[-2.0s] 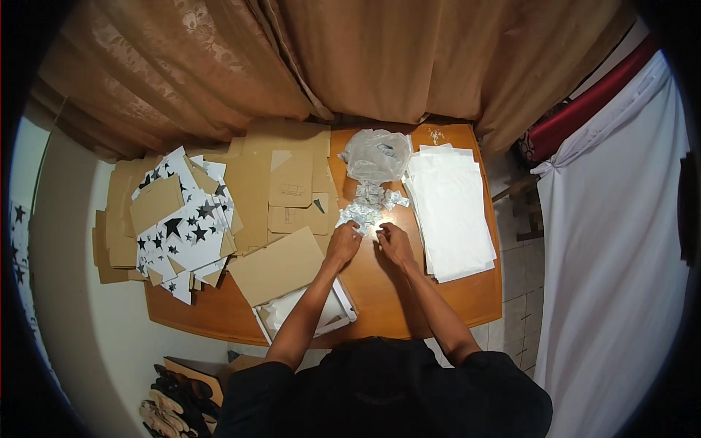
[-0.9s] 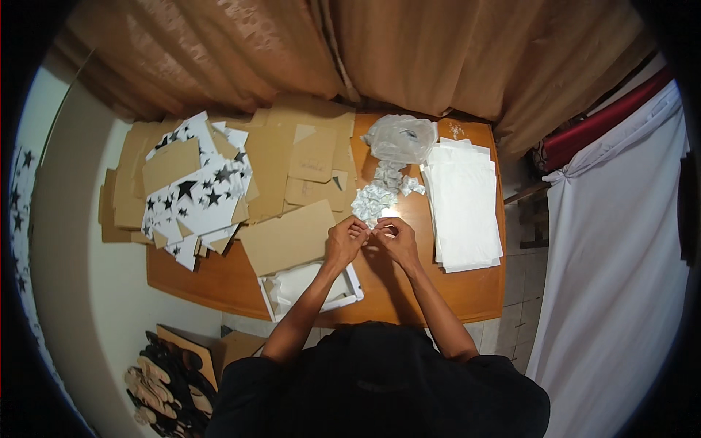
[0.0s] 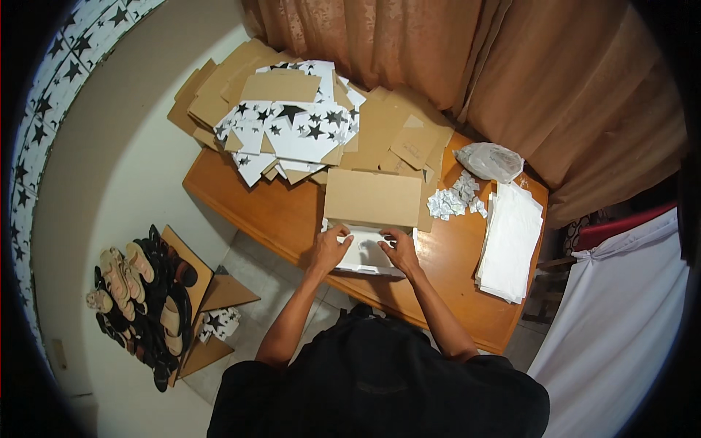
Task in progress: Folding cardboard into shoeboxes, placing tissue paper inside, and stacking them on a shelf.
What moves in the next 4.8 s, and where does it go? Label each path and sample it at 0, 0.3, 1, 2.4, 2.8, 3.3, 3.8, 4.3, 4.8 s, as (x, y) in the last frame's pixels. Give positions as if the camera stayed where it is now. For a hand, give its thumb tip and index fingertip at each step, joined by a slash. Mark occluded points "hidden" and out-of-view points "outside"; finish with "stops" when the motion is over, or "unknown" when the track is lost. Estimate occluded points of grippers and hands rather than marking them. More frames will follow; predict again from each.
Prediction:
left hand: (352, 238)/(347, 234) (338, 183)/(338, 174) (368, 171)/(369, 170) (355, 270)/(362, 261) (360, 276)/(362, 264) (356, 270)/(361, 261) (357, 267)/(362, 259) (357, 272)/(363, 266) (356, 275)/(362, 266)
right hand: (378, 244)/(381, 234) (390, 208)/(394, 197) (396, 176)/(389, 169) (380, 272)/(379, 264) (376, 278)/(377, 267) (379, 283)/(376, 273) stops

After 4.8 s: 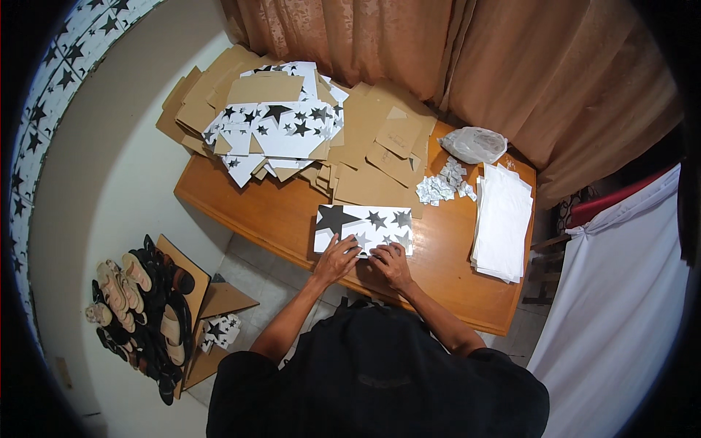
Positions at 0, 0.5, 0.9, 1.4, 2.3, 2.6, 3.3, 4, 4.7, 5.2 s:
star-patterned shoebox: (364, 230) (364, 230) (364, 232) (365, 229) (366, 228) (371, 236) (401, 284) (316, 431) hidden hidden
left hand: (354, 260)/(359, 250) (345, 259)/(352, 250) (347, 264)/(353, 255) (359, 261)/(359, 250) (367, 256)/(364, 251) (403, 285)/(396, 276) (429, 319)/(397, 316) outside unknown
right hand: (374, 267)/(371, 258) (374, 266)/(370, 258) (374, 268)/(370, 260) (373, 265)/(368, 255) (381, 251)/(381, 240) (418, 213)/(420, 206) (438, 287)/(430, 265) (384, 437)/(365, 433) unknown

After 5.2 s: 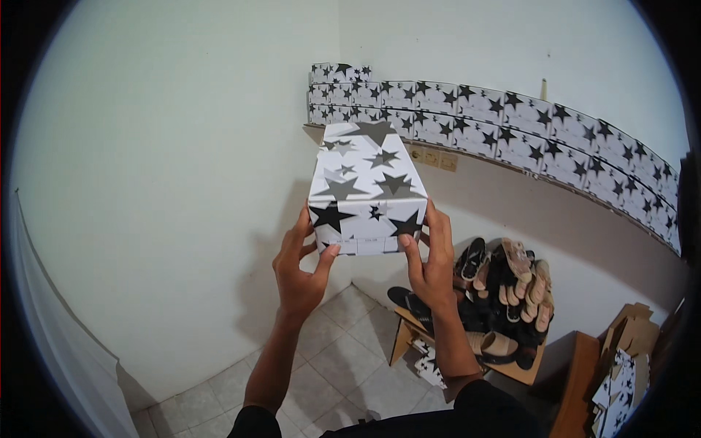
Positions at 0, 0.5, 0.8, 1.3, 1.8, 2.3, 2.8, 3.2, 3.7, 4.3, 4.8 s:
star-patterned shoebox: (367, 192) (335, 86) (318, 72) (312, 60) (332, 52) (337, 56) (338, 56) (339, 57) (339, 57) hidden hidden
left hand: (333, 248)/(304, 207) (303, 103)/(290, 81) (281, 83)/(273, 66) (278, 73)/(273, 60) (303, 64)/(298, 54) (308, 65)/(306, 58) (310, 69)/(309, 62) (302, 74)/(300, 68) (308, 123)/(318, 118) (350, 237)/(365, 241) (457, 308)/(470, 313)
right hand: (404, 236)/(427, 196) (343, 96)/(355, 74) (307, 77)/(317, 61) (291, 67)/(298, 55) (313, 59)/(318, 49) (316, 61)/(322, 55) (318, 66)/(323, 59) (307, 73)/(311, 64) (323, 126)/(335, 119) (339, 271)/(356, 283) (448, 347)/(466, 362)

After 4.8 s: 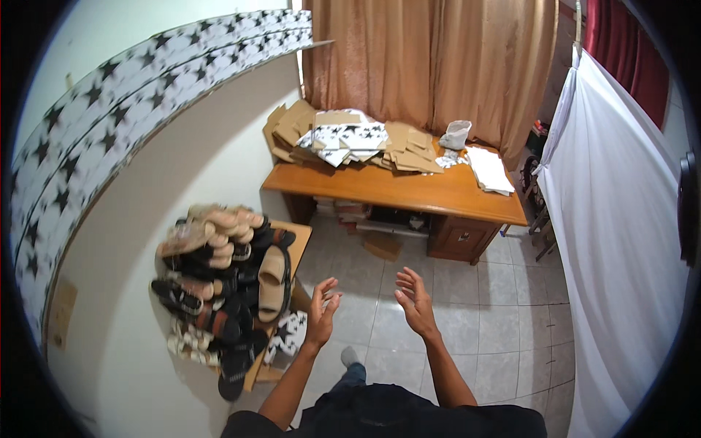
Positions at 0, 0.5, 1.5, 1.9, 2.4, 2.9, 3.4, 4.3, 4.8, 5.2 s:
star-patterned shoebox: (346, 131) (346, 131) (346, 131) (343, 124) (345, 123) (344, 109) (358, 92) (421, 132) (450, 154) (454, 154)
left hand: (335, 297)/(332, 280) (332, 163)/(331, 159) (348, 103)/(345, 103) (347, 101)/(343, 101) (353, 102)/(352, 96) (353, 82)/(355, 79) (356, 57)/(356, 55) (405, 86)/(406, 82) (447, 107)/(447, 104) (452, 112)/(451, 109)
right hand: (395, 292)/(405, 267) (375, 166)/(383, 157) (367, 105)/(371, 105) (363, 106)/(368, 105) (372, 103)/(378, 103) (372, 78)/(375, 76) (356, 81)/(370, 85) (437, 101)/(438, 103) (476, 129)/(476, 130) (478, 125)/(479, 124)

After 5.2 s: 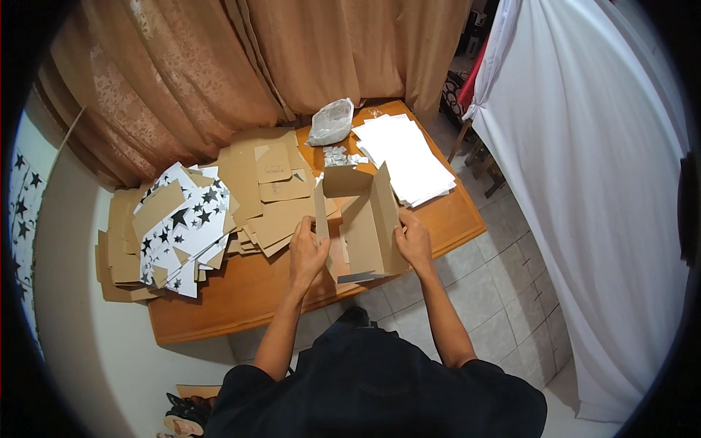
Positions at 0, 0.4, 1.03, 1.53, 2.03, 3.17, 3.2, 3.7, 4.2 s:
star-patterned shoebox: (358, 224) (351, 184) (379, 194) (388, 200) (384, 200) (385, 194) (385, 194) (381, 193) (388, 189)
left hand: (323, 238)/(316, 224) (337, 205)/(330, 194) (388, 218)/(371, 206) (391, 232)/(377, 214) (383, 222)/(368, 208) (385, 226)/(386, 220) (385, 225)/(385, 221) (379, 222)/(380, 218) (382, 207)/(379, 201)
right hand: (398, 226)/(397, 216) (383, 201)/(383, 191) (392, 214)/(394, 195) (392, 224)/(394, 201) (391, 227)/(387, 200) (388, 215)/(388, 197) stops

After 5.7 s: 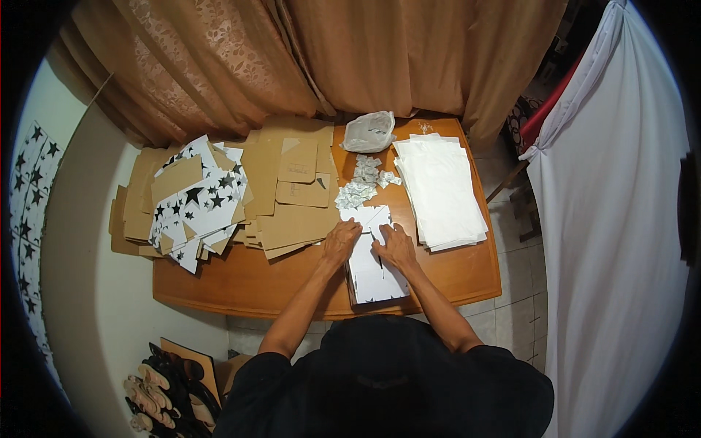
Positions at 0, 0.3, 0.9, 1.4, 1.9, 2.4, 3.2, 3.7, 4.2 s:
star-patterned shoebox: (371, 255) (372, 257) (374, 262) (374, 232) (375, 238) (357, 242) (363, 250) (364, 247) (355, 253)
left hand: (357, 233)/(359, 228) (357, 240)/(361, 232) (361, 257)/(348, 244) (386, 278)/(393, 253) (390, 289)/(384, 251) (380, 284)/(399, 273) (341, 290)/(321, 272) (337, 284)/(326, 271) (330, 291)/(318, 278)
right hand: (377, 242)/(383, 228) (373, 246)/(381, 229) (385, 254)/(398, 243) (436, 223)/(411, 217) (445, 232)/(416, 216) (404, 242)/(410, 236) (409, 260)/(415, 245) (403, 264)/(412, 243) (398, 272)/(407, 250)

